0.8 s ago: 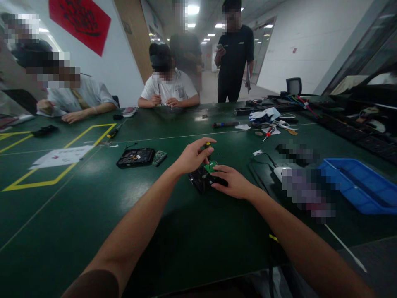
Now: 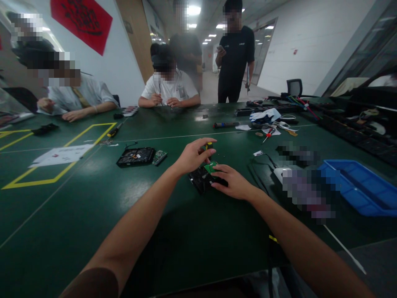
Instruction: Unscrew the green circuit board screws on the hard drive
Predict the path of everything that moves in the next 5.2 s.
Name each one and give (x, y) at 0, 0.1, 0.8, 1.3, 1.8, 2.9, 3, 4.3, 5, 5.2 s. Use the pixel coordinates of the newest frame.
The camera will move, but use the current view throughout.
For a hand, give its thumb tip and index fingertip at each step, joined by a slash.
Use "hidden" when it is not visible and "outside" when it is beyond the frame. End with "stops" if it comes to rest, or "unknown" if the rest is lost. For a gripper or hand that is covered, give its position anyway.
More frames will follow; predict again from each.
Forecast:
right hand: (214, 186)/(210, 176) (214, 185)/(210, 176) (218, 170)/(216, 159) (210, 152)/(208, 159) (215, 154)/(212, 160) (216, 174)/(213, 161) (216, 175)/(213, 163) (226, 161)/(224, 157) (226, 162)/(224, 160) (228, 162)/(226, 161)

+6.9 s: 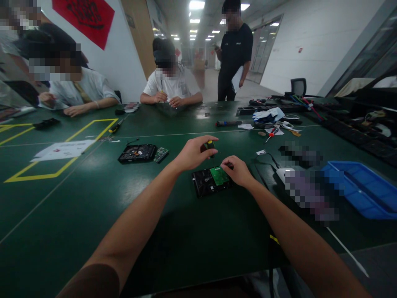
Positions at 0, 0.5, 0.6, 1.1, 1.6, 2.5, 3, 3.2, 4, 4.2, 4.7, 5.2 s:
left hand: (217, 152)/(219, 140) (217, 151)/(218, 140) (216, 150)/(217, 139) (214, 148)/(215, 138) (211, 146)/(212, 136) (210, 147)/(212, 137) (212, 148)/(214, 138) stops
right hand: (223, 165)/(222, 166) (223, 165)/(222, 165) (222, 164)/(221, 165) (223, 162)/(222, 163) (213, 167)/(212, 168) (213, 165)/(213, 166) (219, 166)/(218, 162) (218, 168)/(217, 163) (218, 168)/(216, 166) stops

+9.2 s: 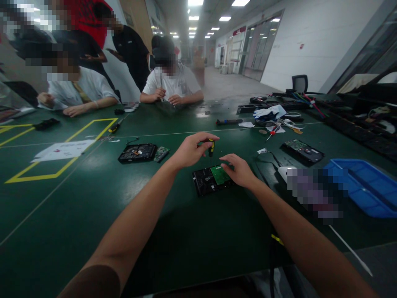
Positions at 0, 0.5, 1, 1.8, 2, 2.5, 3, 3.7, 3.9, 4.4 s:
right hand: (223, 165)/(219, 161) (222, 176)/(214, 173) (217, 175)/(214, 175) (217, 177)/(214, 176) stops

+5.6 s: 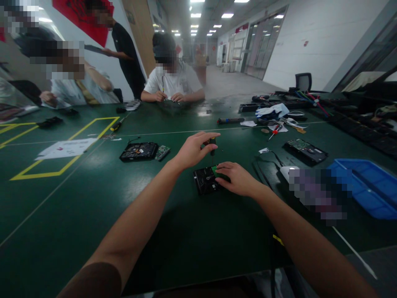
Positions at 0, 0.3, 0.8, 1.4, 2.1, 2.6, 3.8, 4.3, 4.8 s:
left hand: (215, 145)/(220, 133) (215, 145)/(222, 134) (215, 145)/(222, 134) (213, 146)/(223, 134) (216, 147)/(225, 136) (218, 147)/(220, 136) (214, 143)/(220, 133) (220, 149)/(218, 141) (217, 147)/(223, 137)

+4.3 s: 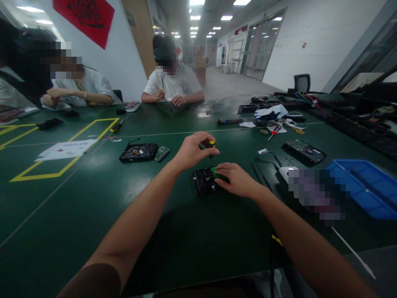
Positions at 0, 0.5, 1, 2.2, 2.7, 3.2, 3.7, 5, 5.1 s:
left hand: (218, 150)/(216, 142) (215, 148)/(221, 138) (217, 148)/(219, 140) (214, 148)/(223, 136) (215, 150)/(223, 139) (214, 149)/(224, 137) (216, 149)/(224, 138) (215, 146)/(220, 134) (216, 147)/(220, 136)

